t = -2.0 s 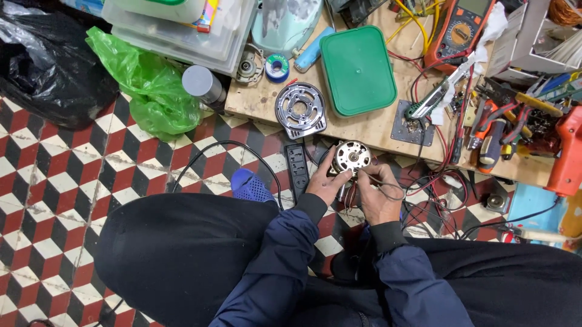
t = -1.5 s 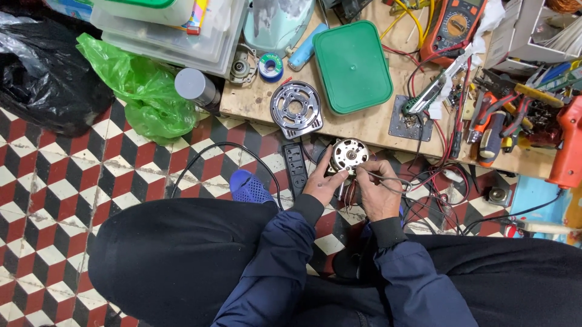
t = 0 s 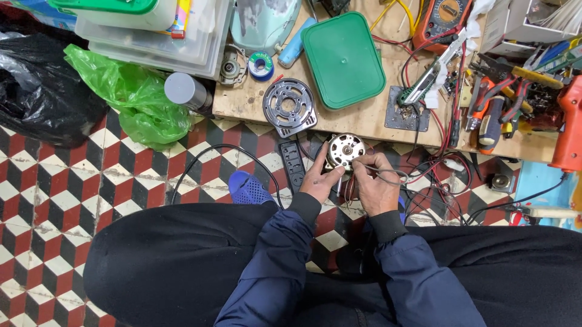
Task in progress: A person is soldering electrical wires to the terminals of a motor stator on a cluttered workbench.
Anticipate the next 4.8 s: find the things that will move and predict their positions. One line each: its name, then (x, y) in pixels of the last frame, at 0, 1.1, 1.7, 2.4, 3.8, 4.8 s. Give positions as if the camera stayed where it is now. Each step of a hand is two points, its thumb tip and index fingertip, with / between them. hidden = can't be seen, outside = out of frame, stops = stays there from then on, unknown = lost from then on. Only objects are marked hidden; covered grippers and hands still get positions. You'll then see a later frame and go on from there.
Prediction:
thin metal tool with loop handle: (384, 172) (383, 169) (383, 167) (384, 165) (386, 165) (397, 137)
right hand: (353, 165)/(355, 162) (355, 165)/(356, 161) (354, 163)/(356, 161) (354, 163)/(356, 159) (355, 164)/(357, 160) (364, 137)/(367, 135)

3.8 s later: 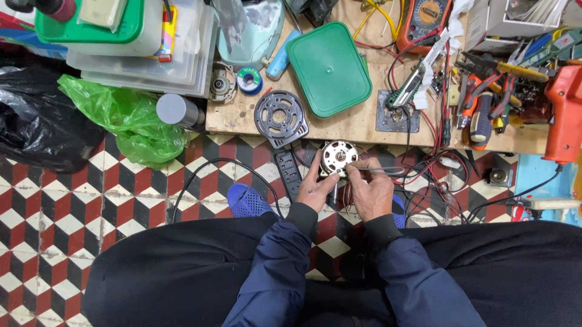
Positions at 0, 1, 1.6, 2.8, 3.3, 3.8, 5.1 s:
thin metal tool with loop handle: (378, 169) (387, 140) (388, 141) (383, 152) stops
left hand: (338, 173)/(319, 150) (341, 166)/(322, 146) (339, 166)/(321, 145) (349, 169)/(321, 144) stops
right hand: (348, 169)/(350, 165) (355, 142)/(358, 139) (354, 142)/(358, 140) (351, 155)/(355, 152) (351, 153)/(355, 150) stops

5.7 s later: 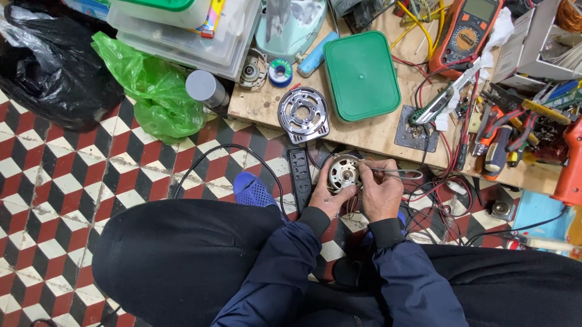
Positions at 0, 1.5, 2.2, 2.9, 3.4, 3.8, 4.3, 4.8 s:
thin metal tool with loop handle: (393, 172) (393, 171) (393, 171) (392, 171) (392, 170) (392, 170) (439, 150) (457, 153)
right hand: (361, 166)/(366, 165) (360, 167)/(364, 164) (359, 164)/(363, 162) (359, 166)/(363, 164) (359, 166)/(363, 163) (358, 165)/(362, 161) (410, 158)/(415, 153) (452, 160)/(465, 143)

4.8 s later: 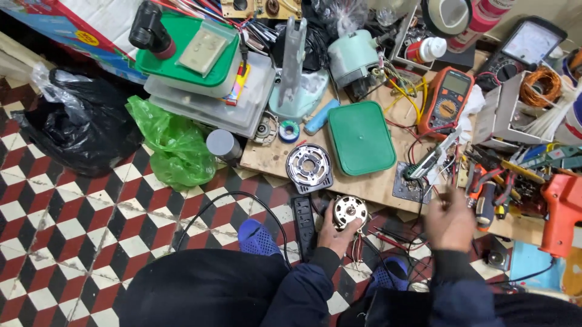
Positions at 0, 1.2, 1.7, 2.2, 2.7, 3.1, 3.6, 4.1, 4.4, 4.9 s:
round metal motor with wire leads: (350, 213) (351, 211) (353, 218) (362, 210) (362, 210) (362, 211) (362, 213) (359, 219) (353, 212) (353, 217)
black round slotted motor cover: (309, 168) (317, 159) (384, 190) (489, 235) (478, 245) (474, 245) (467, 243) (403, 204) (384, 213) (366, 217)
left hand: (357, 223)/(334, 201) (303, 172)/(286, 177) (333, 207)/(322, 196) (368, 246)/(376, 240) (364, 246)/(371, 243) (364, 247)/(370, 243) (363, 246)/(370, 242) (332, 209)/(317, 197) (342, 218)/(331, 210) (339, 223)/(328, 220)
right hand: (439, 202)/(449, 188) (357, 216)/(369, 205) (358, 221)/(367, 207) (367, 225)/(373, 209) (369, 226)/(375, 209) (369, 227)/(374, 210) (368, 227)/(374, 210) (362, 224)/(372, 211) (362, 228)/(367, 214) (364, 231)/(369, 214)

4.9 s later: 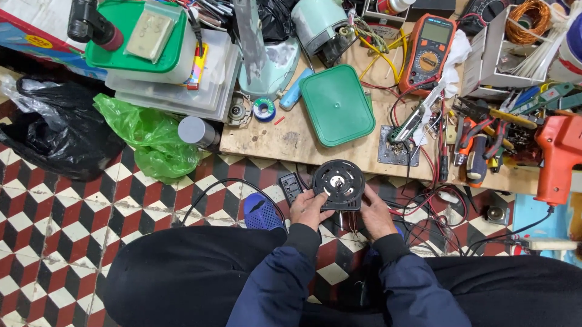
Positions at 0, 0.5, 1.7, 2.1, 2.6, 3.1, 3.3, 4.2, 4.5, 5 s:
round metal motor with wire leads: (338, 185) (334, 182) (336, 198) stops
black round slotted motor cover: (338, 184) (334, 182) (336, 198) stops
right hand: (350, 198)/(355, 180) (350, 182)/(354, 175) (356, 194)/(356, 187) (354, 198)/(356, 190) stops

